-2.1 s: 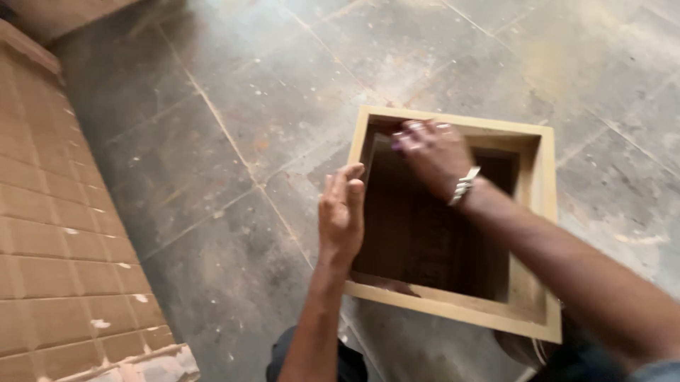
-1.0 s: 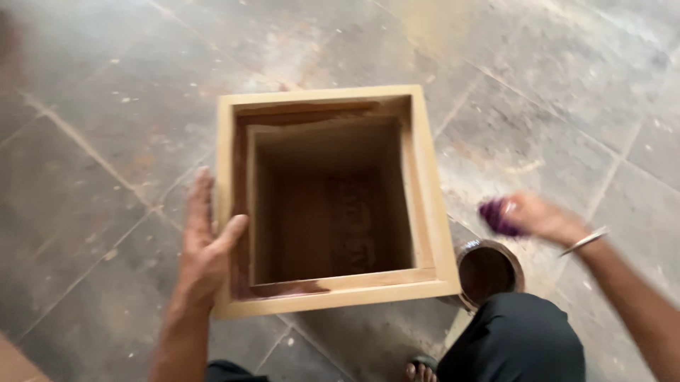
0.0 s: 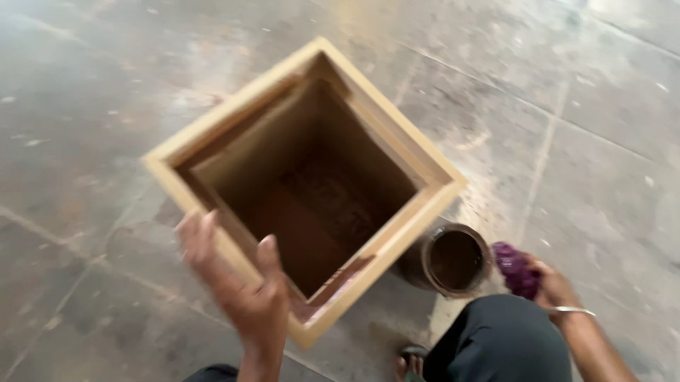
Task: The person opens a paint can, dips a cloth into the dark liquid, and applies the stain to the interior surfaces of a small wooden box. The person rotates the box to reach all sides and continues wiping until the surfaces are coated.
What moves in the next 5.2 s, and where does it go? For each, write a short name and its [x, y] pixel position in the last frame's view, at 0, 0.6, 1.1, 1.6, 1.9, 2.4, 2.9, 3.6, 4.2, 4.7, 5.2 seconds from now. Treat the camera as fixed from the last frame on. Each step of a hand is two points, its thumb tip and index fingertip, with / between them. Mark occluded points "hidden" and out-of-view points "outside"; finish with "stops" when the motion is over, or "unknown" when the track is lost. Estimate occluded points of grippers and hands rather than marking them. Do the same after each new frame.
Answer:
open wooden box: [308, 189] [324, 191] stops
purple cloth: [515, 270] [255, 111] [271, 104] [305, 74] [330, 91] [369, 118] [413, 158] [418, 172] [423, 184] [393, 215] [385, 221]
left hand: [266, 240]/[213, 216] [251, 175]/[249, 159] [258, 175]/[255, 159] [271, 178]/[258, 160] [274, 181]/[260, 161] [281, 183]/[262, 163] [288, 187]/[268, 170] [324, 210]/[308, 197] [306, 205]/[300, 195] [285, 205]/[281, 193] [288, 201]/[283, 192]
right hand: [526, 260]/[509, 249] [288, 107]/[266, 99] [283, 110]/[274, 96] [307, 91]/[305, 79] [323, 84]/[321, 76] [375, 130]/[368, 112] [416, 163]/[415, 158] [438, 177]/[448, 173] [430, 187]/[437, 173] [388, 230]/[389, 216] [387, 241]/[374, 227]

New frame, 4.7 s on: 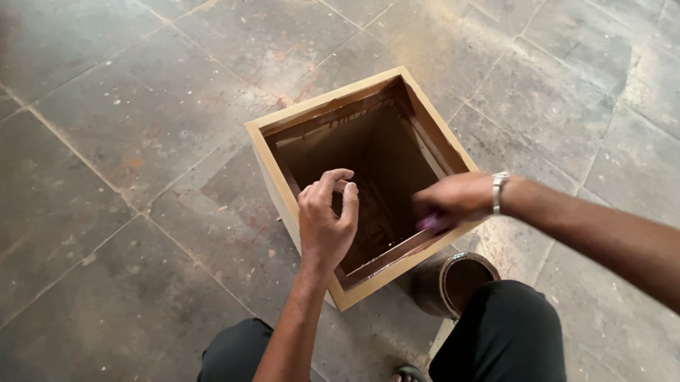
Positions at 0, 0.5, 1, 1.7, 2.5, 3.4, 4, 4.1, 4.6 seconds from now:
purple cloth: [430, 222] [422, 225] hidden hidden [413, 70] [431, 109] [472, 232] [478, 250] [504, 328]
left hand: [351, 185]/[349, 175] [357, 180]/[352, 174] [362, 191]/[357, 183] [385, 203]/[373, 190] [382, 202]/[372, 193] [388, 206]/[377, 195] [405, 222]/[398, 206] [407, 226]/[401, 211] [405, 229]/[398, 214]
right hand: [424, 233]/[426, 222] [421, 242]/[410, 230] [462, 203]/[467, 201] [448, 147]/[451, 145] [407, 76]/[413, 64] [451, 118]/[431, 108] [453, 293]/[456, 285] [449, 292]/[447, 280] [511, 314]/[503, 319]

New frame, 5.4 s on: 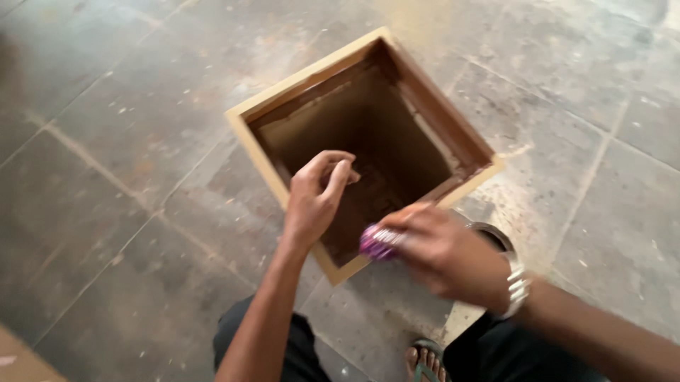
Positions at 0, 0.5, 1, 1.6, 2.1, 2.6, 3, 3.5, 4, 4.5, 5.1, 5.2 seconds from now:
purple cloth: [378, 242] [348, 278] [389, 248] [524, 165] [509, 153] [413, 60] [411, 55] [405, 22] [323, 67] [286, 87] [254, 92] [237, 113]
left hand: [347, 163]/[351, 158] [343, 158]/[350, 157] [355, 165]/[356, 162] [360, 171]/[359, 166] [361, 173]/[360, 169] [366, 177]/[358, 171] [366, 177]/[358, 170] [368, 179]/[360, 175] [374, 183]/[363, 188] stops
right hand: [407, 266]/[377, 240] [379, 281]/[356, 270] [417, 251]/[397, 241] [531, 189]/[510, 169] [533, 168]/[506, 150] [425, 59]/[408, 54] [427, 54]/[407, 56] [419, 31]/[403, 15] [346, 68]/[329, 65] [309, 90]/[289, 87] [281, 99]/[249, 95] [278, 107]/[248, 103]

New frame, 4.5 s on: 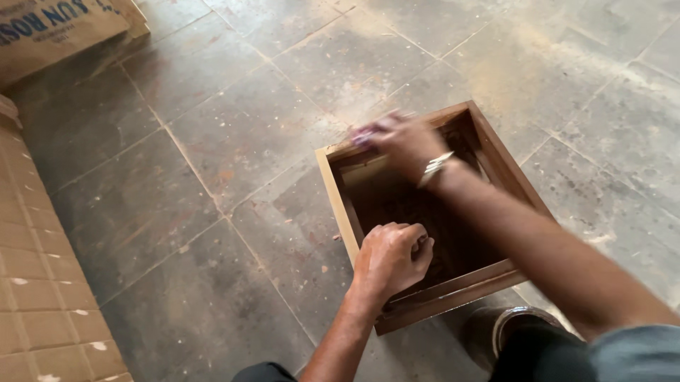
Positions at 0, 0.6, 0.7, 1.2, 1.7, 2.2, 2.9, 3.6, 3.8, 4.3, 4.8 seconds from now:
purple cloth: [365, 135] [338, 135] [319, 150] [319, 170] [323, 172] [362, 235] [398, 309] [379, 299] [392, 290] [399, 286] [394, 316]
left hand: [429, 242]/[419, 246] [432, 244]/[421, 245] [432, 244]/[419, 246] [439, 269]/[432, 269] [293, 262]/[309, 242] [304, 251]/[329, 239] [310, 250]/[335, 239] [320, 242]/[330, 244] [314, 240]/[337, 246] [296, 244]/[334, 232] [317, 244]/[329, 231]
right hand: [385, 141]/[368, 135] [359, 145]/[333, 137] [355, 151]/[330, 143] [349, 180]/[329, 172] [332, 182]/[317, 173] [367, 224]/[345, 200] [384, 320]/[379, 283] [379, 322]/[375, 289] [381, 308]/[380, 276] [393, 311]/[392, 282] [429, 322]/[410, 302]

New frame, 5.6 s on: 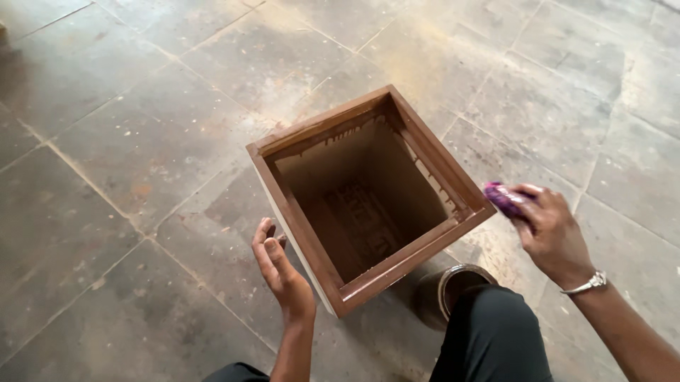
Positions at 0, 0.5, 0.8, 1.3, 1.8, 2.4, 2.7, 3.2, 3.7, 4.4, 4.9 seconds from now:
open wooden box: [368, 196] [368, 196] [368, 196] [375, 193] [378, 195] [383, 194] [384, 192] [383, 192] [382, 192] [383, 198] [383, 198]
purple cloth: [506, 198] [373, 86] [244, 146] [267, 156] [269, 156] [272, 156] [276, 150] [325, 265] [327, 279] [340, 283] [355, 277]
left hand: [267, 242]/[270, 220] [268, 249]/[275, 226] [248, 248]/[257, 225] [298, 235]/[278, 216] [313, 241]/[280, 215] [311, 242]/[283, 213] [309, 242]/[283, 214] [249, 232]/[278, 219] [248, 234]/[281, 218] [276, 225]/[278, 211] [305, 215]/[289, 196]
right hand: [519, 215]/[509, 190] [380, 80]/[377, 82] [262, 150]/[235, 141] [279, 156]/[275, 141] [281, 151]/[276, 141] [274, 157]/[275, 146] [277, 145]/[287, 138] [321, 267]/[313, 245] [333, 277]/[317, 244] [349, 291]/[344, 288] [373, 281]/[354, 276]

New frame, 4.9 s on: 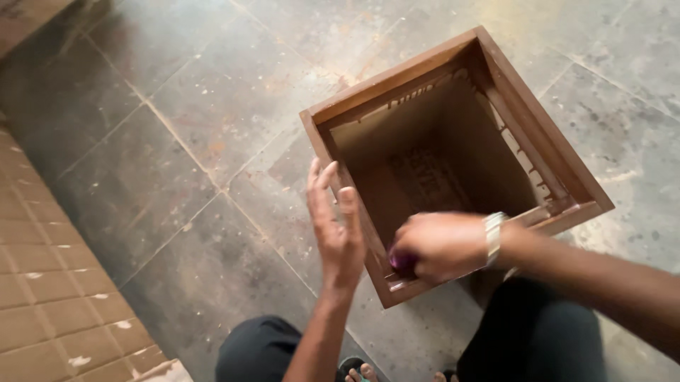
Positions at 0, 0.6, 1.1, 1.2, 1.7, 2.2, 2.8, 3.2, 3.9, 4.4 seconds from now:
purple cloth: [402, 258] [429, 248] [471, 171] [480, 156] [521, 81] [527, 73] [472, 102] [406, 118] [375, 148] [376, 130]
left hand: [346, 189]/[332, 164] [427, 183]/[405, 152] [447, 181]/[413, 150] [451, 182]/[412, 150] [455, 185]/[410, 156] [457, 187]/[409, 158] [432, 180]/[411, 157] [419, 197]/[410, 187] [365, 199]/[323, 147] [367, 192]/[329, 143]
right hand: [421, 267]/[402, 256] [458, 270]/[431, 261] [521, 166]/[535, 163] [504, 129]/[513, 126] [519, 127]/[513, 114] [503, 126]/[503, 113] [464, 77]/[463, 86] [417, 103]/[416, 108] [375, 123]/[373, 130] [374, 134]/[364, 127]

